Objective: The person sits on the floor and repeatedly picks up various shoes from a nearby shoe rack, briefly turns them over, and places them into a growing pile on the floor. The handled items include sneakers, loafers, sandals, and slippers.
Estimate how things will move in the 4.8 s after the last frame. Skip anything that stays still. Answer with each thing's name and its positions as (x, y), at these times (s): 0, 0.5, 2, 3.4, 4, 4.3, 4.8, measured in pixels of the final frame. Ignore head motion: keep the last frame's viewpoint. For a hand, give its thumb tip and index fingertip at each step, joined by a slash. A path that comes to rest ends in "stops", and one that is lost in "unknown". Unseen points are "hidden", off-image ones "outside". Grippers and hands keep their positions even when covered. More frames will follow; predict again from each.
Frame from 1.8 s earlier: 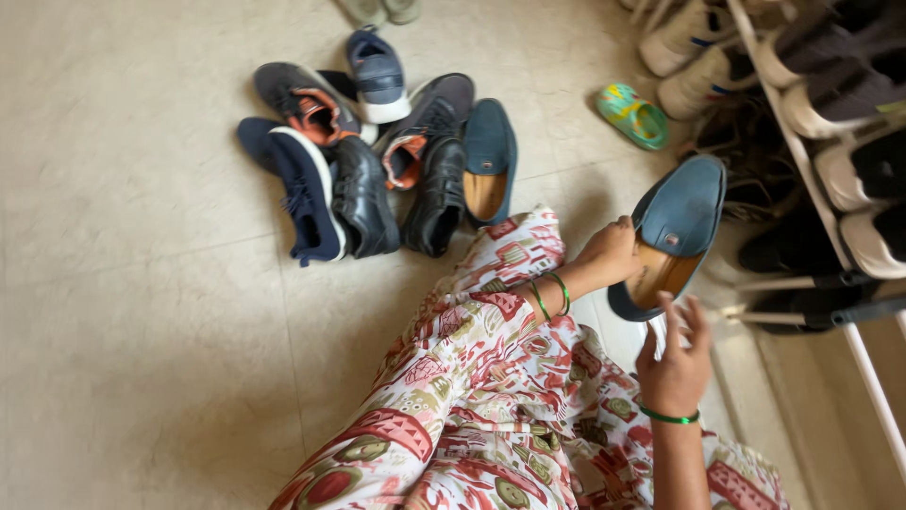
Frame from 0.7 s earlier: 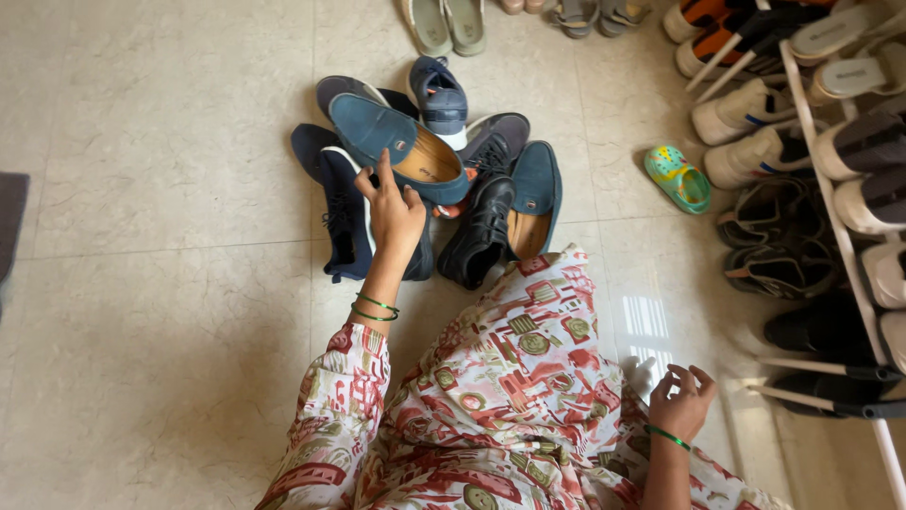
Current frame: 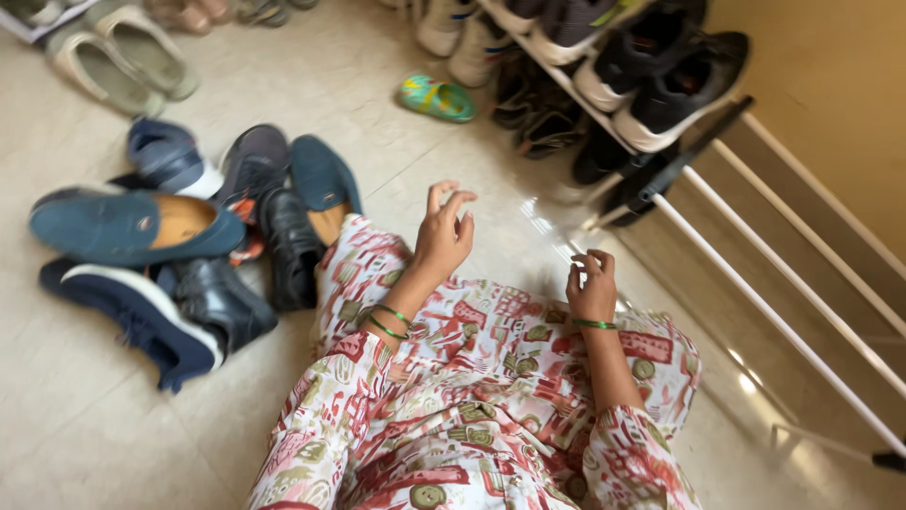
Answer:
black pointed flat shoe: (640, 191) (654, 181) (564, 270) (465, 183) (252, 180) (249, 168) (249, 168)
white shoe rack with black ends: (800, 269) (800, 269) (870, 282) (806, 242) stops
left hand: (467, 217)/(472, 200) (492, 248)/(498, 241) (493, 278)/(505, 253) (393, 188)/(397, 170) (225, 200)/(212, 193) (241, 201)/(196, 193) (433, 193)/(427, 167)
right hand: (575, 268)/(575, 259) (615, 242)/(638, 205) (736, 257)/(734, 233) (574, 270)/(571, 253) (560, 278)/(556, 264) (552, 275)/(547, 263) (545, 272)/(542, 261)

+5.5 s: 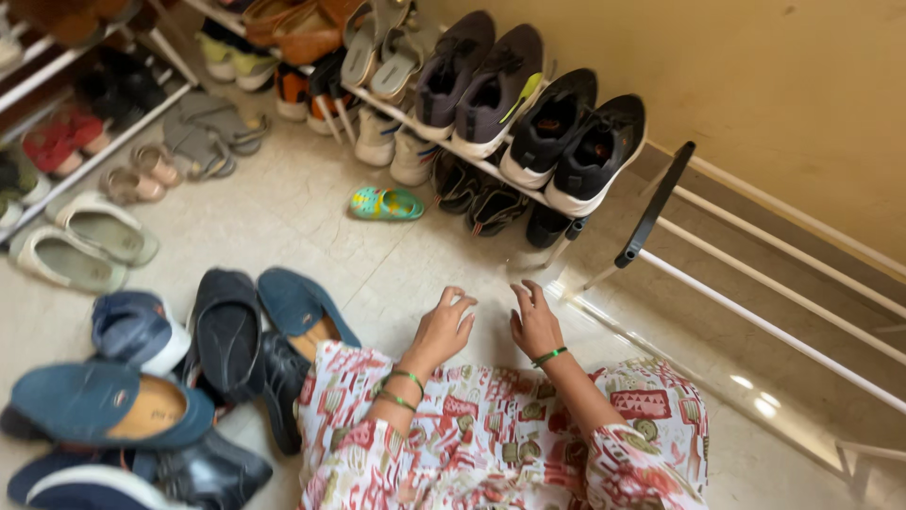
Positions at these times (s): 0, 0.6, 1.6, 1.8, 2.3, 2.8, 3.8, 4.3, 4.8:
black pointed flat shoe: (548, 224) (523, 232) (475, 264) (450, 268) (81, 403) (78, 509) outside stops
left hand: (471, 317)/(473, 305) (463, 303)/(464, 291) (445, 302)/(447, 292) (415, 303)/(419, 289) (158, 462)/(135, 480) outside (128, 464)/(43, 490) (361, 286)/(348, 265) (371, 284)/(362, 271)
right hand: (514, 314)/(514, 287) (493, 262)/(504, 235) (498, 354)/(515, 308) (504, 346)/(511, 309) (504, 328)/(502, 304) (505, 330)/(502, 301) (493, 344)/(490, 315) (482, 346)/(480, 319) (399, 262)/(389, 232)

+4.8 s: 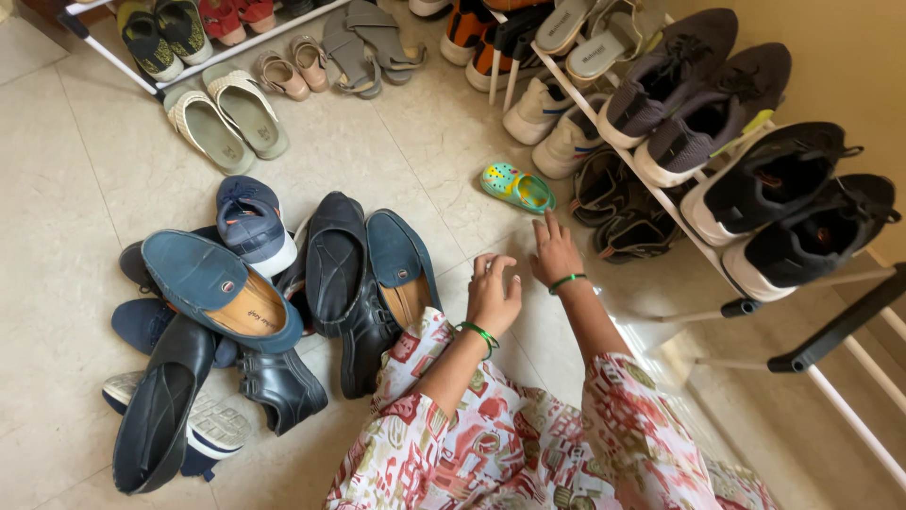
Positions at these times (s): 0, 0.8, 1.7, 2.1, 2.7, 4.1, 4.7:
green and yellow child's clog: (517, 187) (519, 255) (182, 349) (159, 365) (165, 350) stops
grey strapped sandal: (638, 232) (638, 232) (638, 232) (638, 232) (638, 232) (590, 310) (568, 299)
left hand: (514, 280)/(510, 263) (528, 273)/(487, 254) (175, 387)/(153, 374) (223, 353)/(176, 349) (506, 294)/(514, 253) (519, 288)/(521, 281) (533, 321)/(522, 298)
right hand: (535, 260)/(538, 225) (521, 333)/(524, 309) (581, 375)/(581, 359) (568, 376)/(567, 361) (561, 385)/(563, 363) (548, 363)/(560, 352) (555, 343)/(587, 329)

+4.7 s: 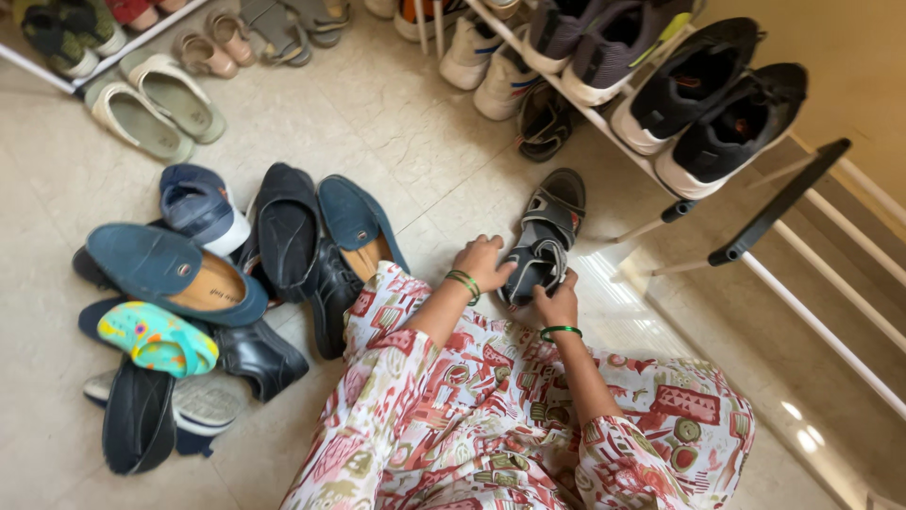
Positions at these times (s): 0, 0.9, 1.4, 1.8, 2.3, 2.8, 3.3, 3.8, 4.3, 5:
grey strapped sandal: (542, 238) (473, 234) (125, 283) (82, 282) (58, 296) stops
black sneaker with white sole: (732, 130) (732, 130) (732, 130) (732, 130) (732, 130) (732, 130) (702, 118) (623, 198) (511, 248) (427, 185)
left hand: (514, 266)/(500, 247) (449, 240)/(447, 224) (84, 321)/(80, 321) (73, 337)/(29, 353) (316, 231)/(294, 215) (497, 268)/(500, 263) (500, 264)/(500, 264) (502, 254)/(498, 258) (513, 274)/(492, 258) (426, 228)/(418, 219)
right hand: (539, 287)/(567, 268) (551, 297)/(564, 275) (546, 299)/(558, 275) (542, 302)/(548, 284) (531, 302)/(529, 289) (586, 247)/(595, 226) (642, 152)/(673, 133) (569, 280)/(584, 276) (514, 318)/(520, 298) (551, 297)/(560, 276)

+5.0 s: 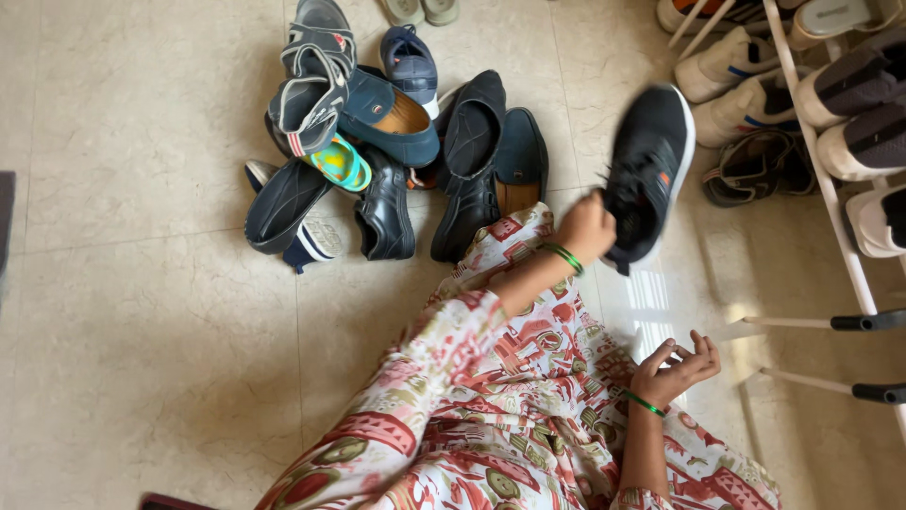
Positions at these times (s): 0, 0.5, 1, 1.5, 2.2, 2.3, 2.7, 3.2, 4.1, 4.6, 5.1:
black sneaker with white sole: (646, 176) (423, 76) (426, 56) (401, 57) stops
black sneaker with white sole: (878, 221) (878, 221) (878, 221) (878, 221) (878, 221) (878, 221) outside (877, 248) (673, 273) (466, 123) (324, 223)
left hand: (606, 212)/(602, 199) (443, 88)/(380, 38) (472, 74)/(404, 24) (559, 141)/(546, 82) (643, 266)/(637, 263) (643, 264)/(637, 260) (650, 258)/(643, 259) (656, 247)/(644, 249) (618, 276)/(637, 258) (390, 187)/(405, 130) (320, 252)/(292, 226)
right hand: (674, 343)/(698, 331) (661, 346)/(677, 329) (654, 340)/(662, 327) (638, 333)/(643, 320) (706, 302)/(723, 289) (751, 287)/(785, 274) (827, 231)/outside (748, 282)/(821, 298) (609, 346)/(674, 339) (644, 342)/(686, 323) (648, 333)/(681, 312)

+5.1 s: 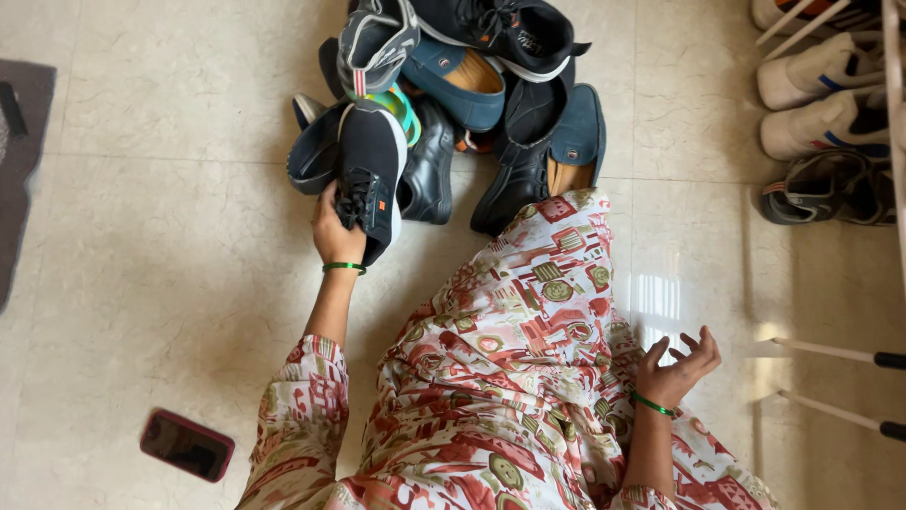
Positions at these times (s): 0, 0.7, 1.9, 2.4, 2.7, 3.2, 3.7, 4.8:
black sneaker with white sole: (368, 181) (413, 133) stops
purple-grey sneaker with lime accent: outside outside outside outside outside outside (897, 120) (401, 7)
left hand: (360, 210)/(338, 179) (426, 197)/(383, 123) outside (765, 213)/(784, 201) (737, 203)/(749, 193) (735, 196)/(745, 187) (795, 196)/(801, 132) (412, 39)/(373, 23)
right hand: (668, 341)/(707, 326) (660, 332)/(680, 319) (722, 356)/(750, 357) (811, 287)/(841, 282) (882, 197)/outside (903, 176)/outside (750, 216)/(787, 221) (761, 259)/(790, 245)

